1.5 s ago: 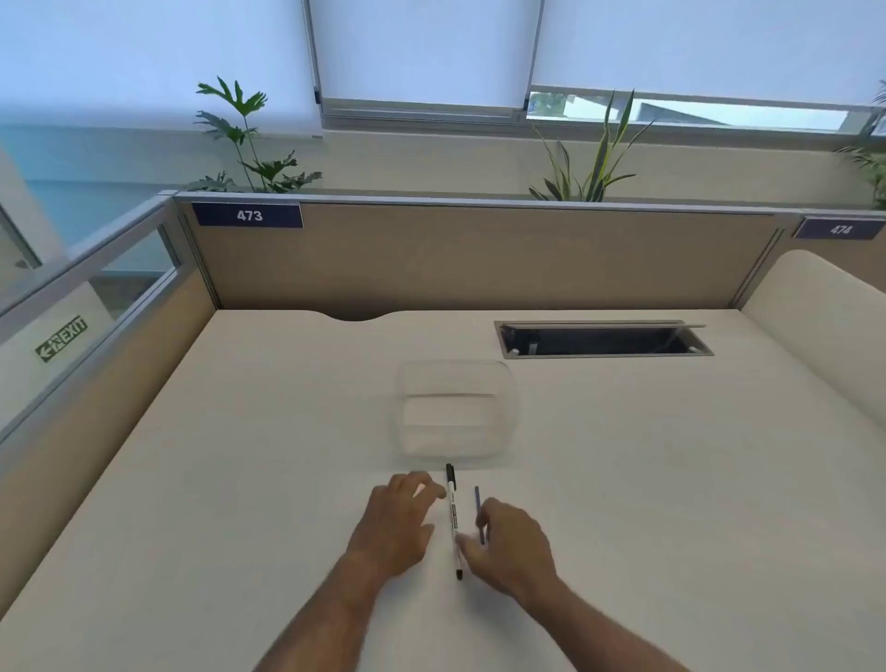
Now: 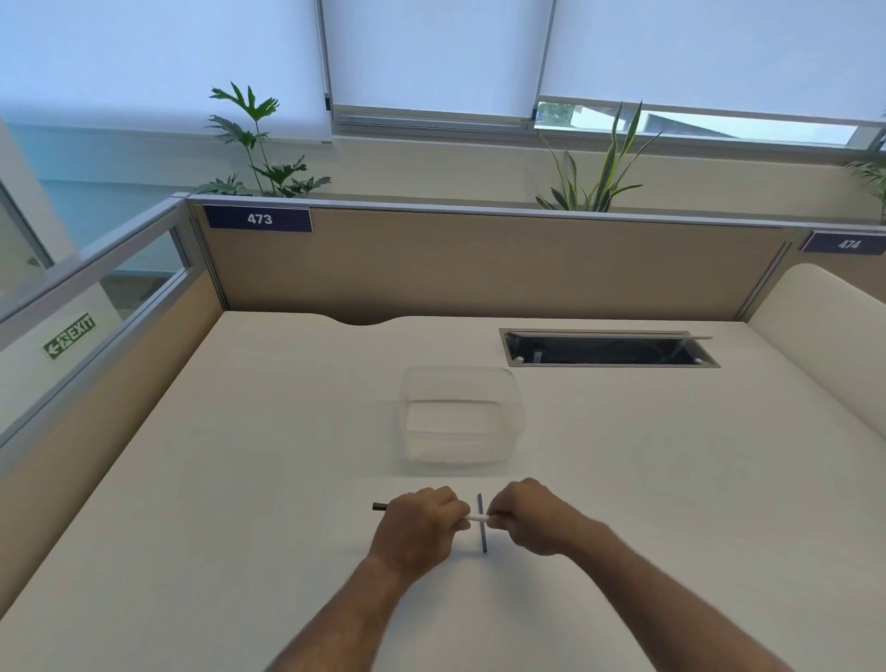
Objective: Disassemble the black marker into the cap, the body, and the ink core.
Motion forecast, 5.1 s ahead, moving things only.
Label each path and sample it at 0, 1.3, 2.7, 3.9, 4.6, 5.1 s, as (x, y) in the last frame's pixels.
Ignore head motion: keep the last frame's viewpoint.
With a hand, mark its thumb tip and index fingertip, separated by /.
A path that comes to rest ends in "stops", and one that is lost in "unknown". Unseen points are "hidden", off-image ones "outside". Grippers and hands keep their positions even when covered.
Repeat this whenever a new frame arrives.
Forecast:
white marker body with black cap: (440, 513) (437, 499) (436, 488) stops
left hand: (460, 529)/(456, 525) (471, 505)/(456, 509) (462, 482)/(460, 484) (459, 484)/(465, 488) (462, 481)/(463, 483) (468, 480)/(462, 483)
right hand: (493, 513)/(496, 523) (489, 496)/(489, 501) (502, 484)/(498, 494) (502, 482)/(500, 484) (507, 481)/(501, 489) (490, 492)/(484, 475)

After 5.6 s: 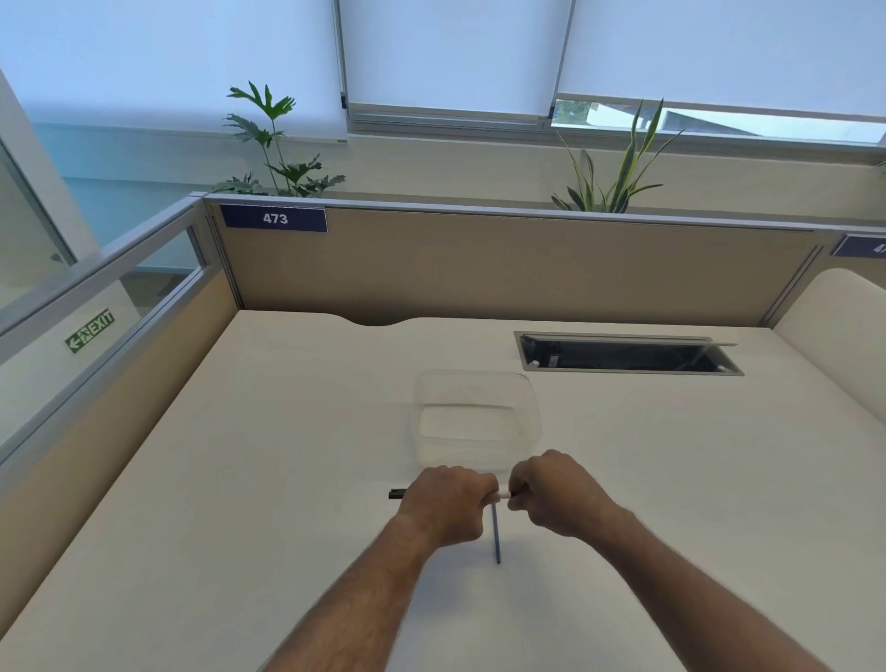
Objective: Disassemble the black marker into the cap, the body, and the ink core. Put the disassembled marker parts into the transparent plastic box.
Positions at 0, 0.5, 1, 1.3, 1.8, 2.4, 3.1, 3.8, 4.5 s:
white marker body with black cap: (451, 495) (449, 497) (446, 489) (443, 487) (440, 489) (435, 493) (454, 464) (457, 482) (473, 466)
short black marker end plug: hidden hidden hidden hidden (502, 486) (500, 490) (536, 491) (534, 522) hidden
left hand: (485, 491)/(484, 494) (502, 491)/(493, 489) (495, 480)/(490, 487) (493, 483)/(488, 494) (489, 483)/(492, 492) (486, 486)/(482, 499) (471, 457)/(475, 459) (474, 465)/(464, 458) (470, 437)/(450, 437)
right hand: (514, 499)/(514, 491) (513, 488)/(511, 499) (536, 495)/(522, 501) (539, 511)/(517, 507) (531, 508)/(521, 508) (508, 488)/(501, 486) (546, 511)/(539, 507) (534, 519)/(543, 523) (490, 505)/(488, 493)

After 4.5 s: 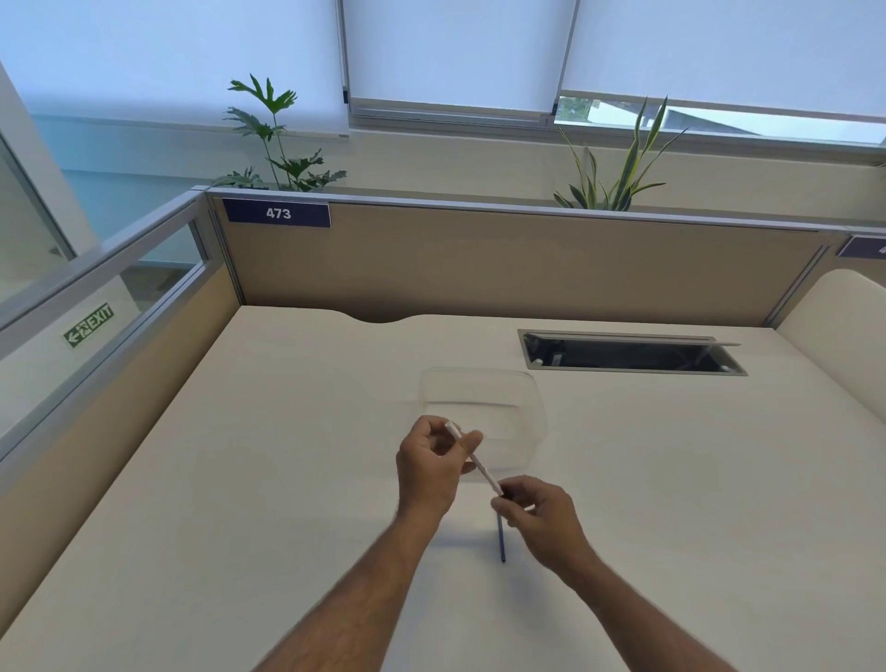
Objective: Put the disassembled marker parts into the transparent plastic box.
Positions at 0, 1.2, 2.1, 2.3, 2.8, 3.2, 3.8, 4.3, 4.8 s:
white marker body with black cap: (479, 464) (489, 471) (483, 481) (484, 477) (488, 476) (486, 481) (491, 470) (493, 470) (491, 480)
left hand: (477, 436)/(456, 436) (452, 545)/(407, 488) stops
right hand: (495, 503)/(494, 492) (493, 463)/(492, 428) (485, 470)/(478, 442) (488, 466)/(481, 439) (490, 465)/(483, 439) (485, 467)/(480, 441) (494, 464)/(491, 438) (498, 461)/(495, 434) (492, 470)/(487, 446)

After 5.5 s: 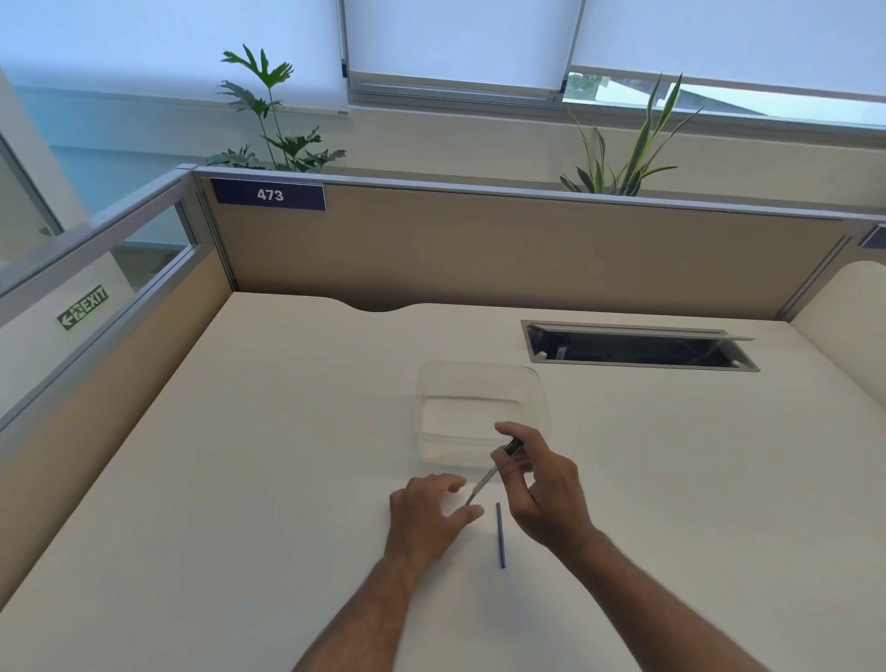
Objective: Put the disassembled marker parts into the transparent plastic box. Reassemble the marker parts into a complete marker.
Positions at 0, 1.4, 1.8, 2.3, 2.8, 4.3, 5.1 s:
white marker body with black cap: (496, 468) (474, 453) (481, 459) (447, 448) (435, 439) (450, 453) (451, 464)
thin dark ink core: hidden (480, 444) (487, 426) (518, 399) (510, 419) stops
thin dark blue ink core: (501, 536) (501, 536) (501, 536) (501, 536) (501, 536) (533, 414) (520, 411)
left hand: (482, 505)/(466, 482) (490, 433)/(494, 430) (490, 430)/(490, 420) (451, 431)/(437, 420) (435, 423)/(449, 414) (462, 438)/(470, 423) (476, 447)/(487, 421)
right hand: (500, 454)/(499, 425) (493, 484)/(506, 452) (495, 452)/(494, 440) (519, 410)/(529, 406) (507, 456)/(520, 457) (512, 430)/(514, 424) (505, 424)/(506, 417)

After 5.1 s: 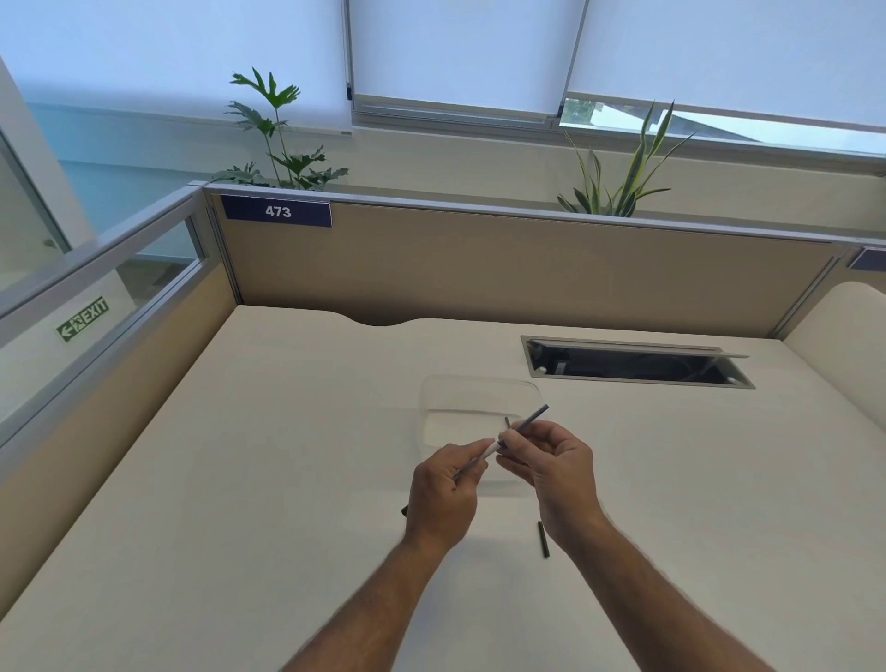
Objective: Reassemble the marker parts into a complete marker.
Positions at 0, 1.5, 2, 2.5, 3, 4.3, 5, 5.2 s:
white marker body with black cap: (454, 477) (445, 490) (444, 496) (444, 501) (447, 505) (455, 508) stops
short black marker end plug: (543, 539) (541, 528) (509, 475) (508, 482) (510, 486) hidden (518, 505) hidden
left hand: (479, 459)/(490, 434) (484, 469)/(488, 470) (484, 482)/(496, 466) (488, 486)/(499, 468) (490, 493)/(502, 479) (500, 498)/(505, 504) stops
right hand: (508, 436)/(509, 430) (555, 545)/(556, 552) (520, 480)/(516, 474) (518, 486)/(513, 480) (513, 497)/(506, 481) (508, 479)/(519, 524) (514, 485)/(519, 517) (514, 508)/(519, 510)

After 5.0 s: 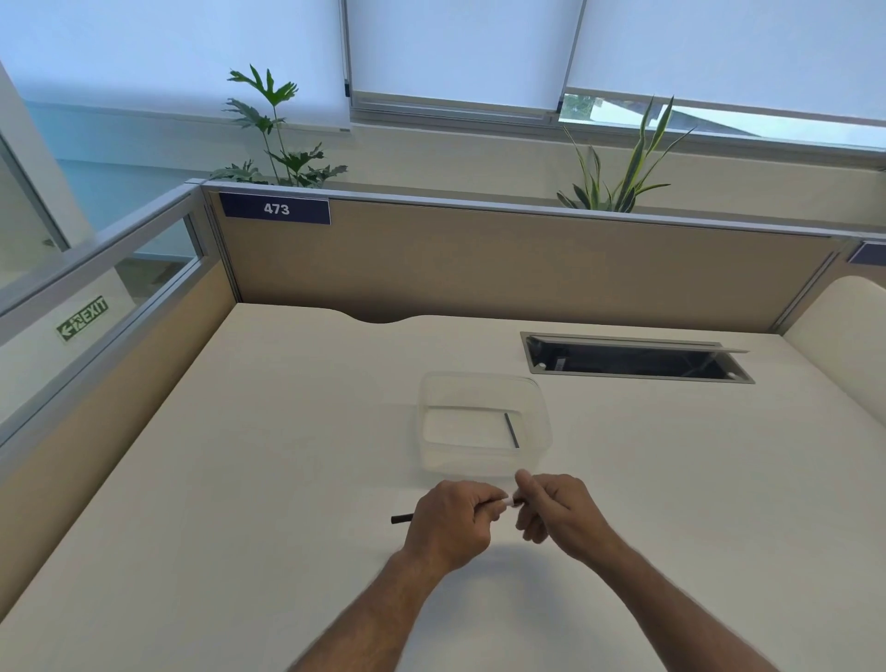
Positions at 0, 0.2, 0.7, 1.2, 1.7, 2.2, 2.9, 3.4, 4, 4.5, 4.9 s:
white marker body with black cap: (454, 510) (454, 508) (453, 508) (457, 507) (454, 502) (453, 498) (460, 487) (461, 500) (460, 499) (461, 487) (459, 487)
left hand: (499, 499)/(505, 499) (499, 498)/(505, 498) (498, 496)/(493, 506) (500, 494)/(494, 510) (499, 492)/(512, 492) (500, 488)/(513, 486) (503, 480)/(509, 488) (498, 488)/(506, 498) (499, 486)/(506, 494) (511, 490)/(508, 488) (511, 483)/(495, 495)
right hand: (514, 480)/(519, 512) (514, 504)/(519, 505) (511, 500)/(505, 511) (512, 490)/(520, 515) (513, 482)/(524, 523) (511, 478)/(528, 523) (519, 464)/(528, 516) (520, 473)/(536, 506) (528, 482)/(530, 501) (522, 470)/(545, 512) (525, 481)/(528, 500)

